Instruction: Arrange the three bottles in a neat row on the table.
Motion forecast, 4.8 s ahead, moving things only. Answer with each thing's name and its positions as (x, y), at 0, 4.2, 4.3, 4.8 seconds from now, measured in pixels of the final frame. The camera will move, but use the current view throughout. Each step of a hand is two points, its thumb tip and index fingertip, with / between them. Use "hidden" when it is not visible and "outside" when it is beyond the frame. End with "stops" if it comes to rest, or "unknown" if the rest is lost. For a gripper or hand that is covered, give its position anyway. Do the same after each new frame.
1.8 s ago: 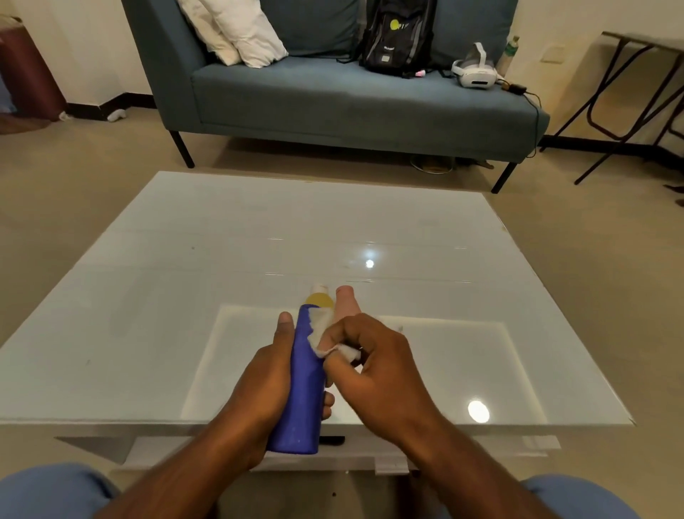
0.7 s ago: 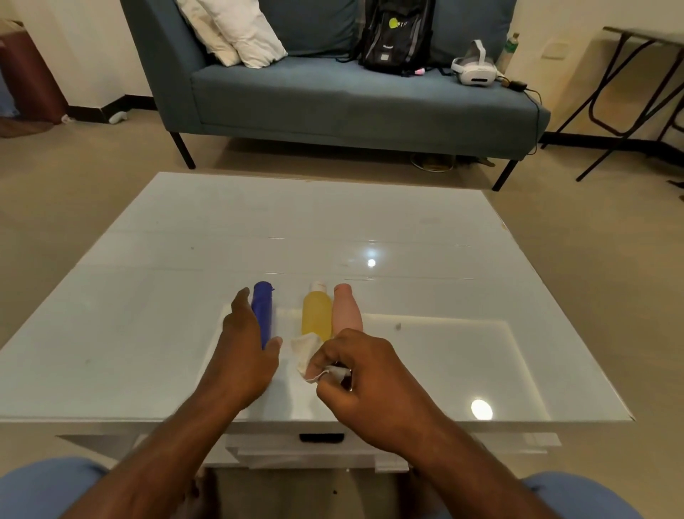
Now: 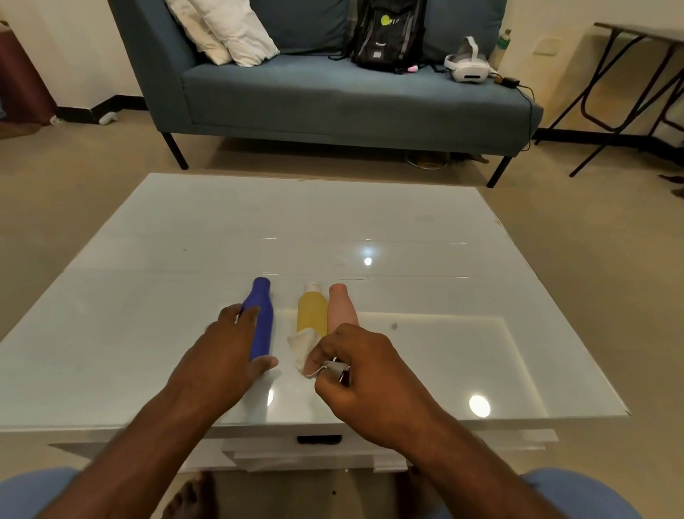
yellow bottle with white cap: (312, 317) (334, 358) (319, 361) (299, 375)
white tissue: (308, 351) (342, 330) (331, 324) (323, 328)
left hand: (283, 356)/(255, 301) (346, 362)/(348, 336) (343, 352)/(350, 338) (334, 355)/(334, 355)
right hand: (316, 370)/(308, 364) (333, 335)/(334, 325) (325, 347)/(324, 323) (322, 346)/(329, 337)

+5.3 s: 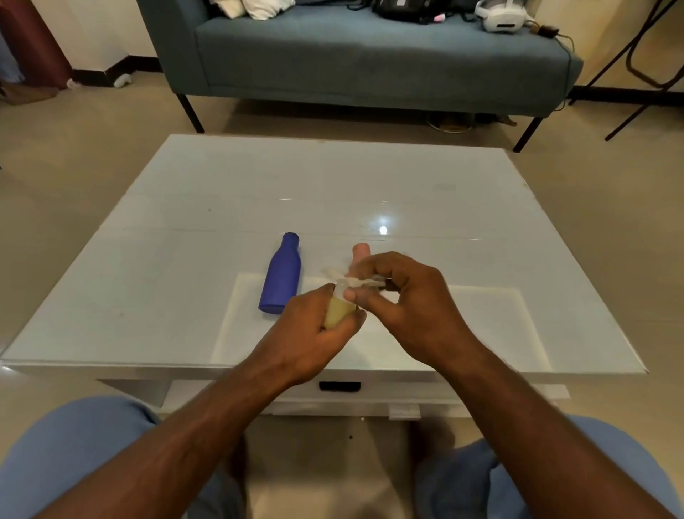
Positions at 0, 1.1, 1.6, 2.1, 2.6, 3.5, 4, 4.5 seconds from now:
yellow bottle with white cap: (337, 312) (338, 322) (343, 322) (331, 316) (328, 304) (328, 277) stops
pink bottle: (361, 256) (361, 256) (361, 256) (361, 256) (361, 256) (373, 279) (341, 280) (353, 316)
white tissue: (352, 281) (358, 296) (370, 283) (386, 282) (393, 276) (378, 295) (367, 293) (379, 275)
left hand: (359, 302)/(357, 293) (361, 309)/(359, 301) (364, 310)/(354, 294) (357, 305)/(325, 277) (337, 352)/(339, 313) (334, 302)/(334, 275) (328, 263)/(338, 265) (349, 302)/(352, 293)
right hand: (349, 291)/(351, 280) (351, 303)/(342, 283) (371, 287)/(359, 290) (389, 281)/(369, 287) (397, 274)/(378, 274) (382, 293)/(363, 286) (368, 300)/(349, 301) (350, 289)/(339, 261)

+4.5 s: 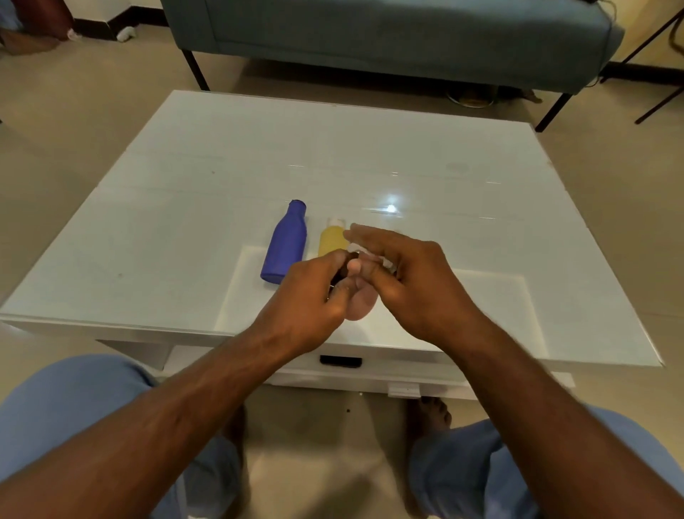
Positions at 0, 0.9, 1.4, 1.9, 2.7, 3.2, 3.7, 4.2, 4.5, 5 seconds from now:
pink bottle: (360, 289) (365, 288) (358, 286) (366, 304) (367, 296) (364, 284) (361, 289) (359, 291) (369, 294) (361, 296)
white tissue: (391, 247) (415, 215) (377, 241) (386, 258) (403, 254) (407, 217) (388, 224) (380, 256) (397, 224) (372, 246)
left hand: (357, 273)/(361, 265) (366, 268)/(360, 254) (358, 256)/(354, 251) (364, 274)/(361, 267) (363, 272)/(362, 258) (359, 256)/(356, 247) (364, 263)/(357, 253) (353, 262)/(349, 255) (366, 265)/(360, 257) (361, 266)/(356, 260)
right hand: (360, 260)/(349, 230) (420, 214)/(413, 204) (364, 263)/(358, 225) (364, 266)/(363, 247) (367, 267)/(376, 256) (397, 226)/(393, 203) (387, 234)/(400, 245) (371, 266)/(361, 234) (390, 219)/(385, 224) (366, 251)/(358, 229)

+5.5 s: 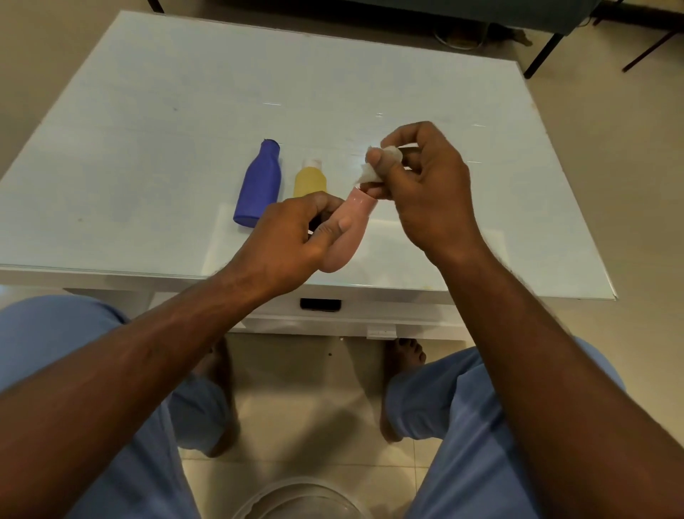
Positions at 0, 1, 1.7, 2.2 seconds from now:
pink bottle: (348, 230) (329, 203) (359, 205) (356, 212)
white tissue: (381, 165) (373, 185) (385, 206) hidden
left hand: (348, 214)/(346, 204) (319, 187)/(316, 177) (319, 193)/(318, 154) (295, 224)/(296, 173)
right hand: (375, 151)/(384, 151) (380, 173)/(366, 168) (376, 217)/(382, 217) (403, 247)/(417, 229)

